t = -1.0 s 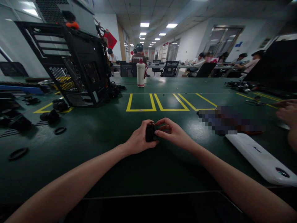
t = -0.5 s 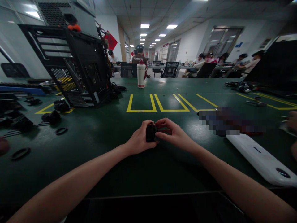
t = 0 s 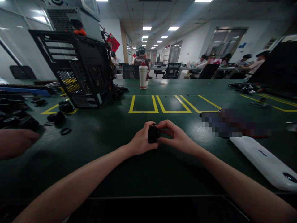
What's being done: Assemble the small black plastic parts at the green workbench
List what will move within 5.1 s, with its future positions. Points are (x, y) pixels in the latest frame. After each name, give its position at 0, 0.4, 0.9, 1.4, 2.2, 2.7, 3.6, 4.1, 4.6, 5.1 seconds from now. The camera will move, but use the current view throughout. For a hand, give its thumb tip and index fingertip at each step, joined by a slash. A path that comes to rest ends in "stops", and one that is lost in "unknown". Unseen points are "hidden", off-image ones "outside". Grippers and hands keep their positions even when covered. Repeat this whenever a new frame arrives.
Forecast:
right hand: (160, 139)/(158, 129) (160, 138)/(158, 126) (159, 137)/(157, 127) (159, 138)/(157, 127) (160, 135)/(157, 126) (159, 136)/(157, 127) (159, 133)/(157, 127) (159, 134)/(157, 127) (160, 136)/(158, 126) (160, 138)/(157, 128)

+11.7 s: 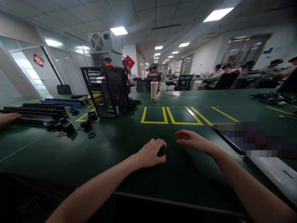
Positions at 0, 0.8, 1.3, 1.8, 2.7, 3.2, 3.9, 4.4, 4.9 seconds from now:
black plastic part with threaded ring: (161, 151) (58, 155) (61, 152) (64, 150) (65, 140) stops
black plastic part with threaded ring: hidden hidden (87, 128) (87, 128) (87, 128) (90, 132) (102, 124) (153, 140) (157, 141)
left hand: (166, 158)/(167, 150) (63, 155)/(64, 151) unknown
right hand: (177, 142)/(175, 136) (176, 145)/(172, 140) (175, 147)/(171, 142) (176, 147)/(171, 142) (174, 147)/(171, 143) (174, 148)/(171, 144) (174, 149)/(171, 144) (173, 149)/(170, 145) (164, 144)/(162, 139)

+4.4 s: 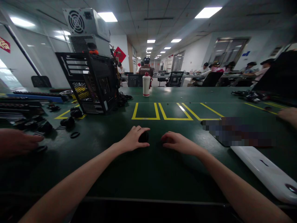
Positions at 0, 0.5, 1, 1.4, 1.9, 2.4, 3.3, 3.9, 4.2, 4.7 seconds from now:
black plastic part with threaded ring: (144, 137) (148, 139) (148, 140) (149, 139) (150, 140) stops
left hand: (149, 146)/(150, 130) (152, 148)/(151, 127) (153, 150)/(152, 131) (154, 150)/(153, 130) (155, 150)/(153, 131) (154, 150)/(153, 129) (154, 150)/(151, 127) (156, 150)/(151, 126) (155, 150)/(151, 126) (155, 152)/(150, 124)
right hand: (164, 146)/(161, 141) (155, 141)/(153, 136) (153, 142)/(151, 137) (154, 141)/(153, 139) (154, 144)/(152, 139) (154, 144)/(151, 134) (153, 142)/(151, 136) (154, 143)/(152, 135) (153, 141)/(152, 133) (153, 146)/(152, 133)

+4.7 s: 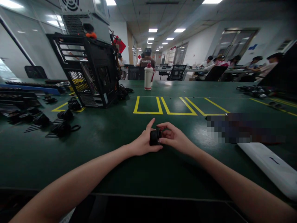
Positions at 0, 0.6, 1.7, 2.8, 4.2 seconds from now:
right hand: (160, 141)/(158, 128) (160, 139)/(158, 130) (161, 142)/(158, 133) stops

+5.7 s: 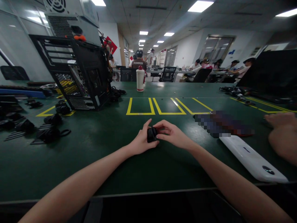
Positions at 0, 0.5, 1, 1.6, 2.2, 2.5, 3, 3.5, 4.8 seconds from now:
left hand: (158, 142)/(152, 119) (157, 143)/(152, 120) (157, 143)/(152, 119) (157, 144)/(152, 119) (157, 145)/(153, 120) (158, 146)/(153, 121) (157, 145)/(153, 120) (156, 146)/(148, 117) (159, 150)/(148, 117)
right hand: (158, 137)/(154, 128) (155, 136)/(153, 129) (155, 132)/(154, 130) (156, 136)/(153, 127) (157, 142)/(154, 129) (156, 134)/(155, 130) (157, 140)/(154, 128) (153, 143)/(151, 126) (152, 146)/(150, 132)

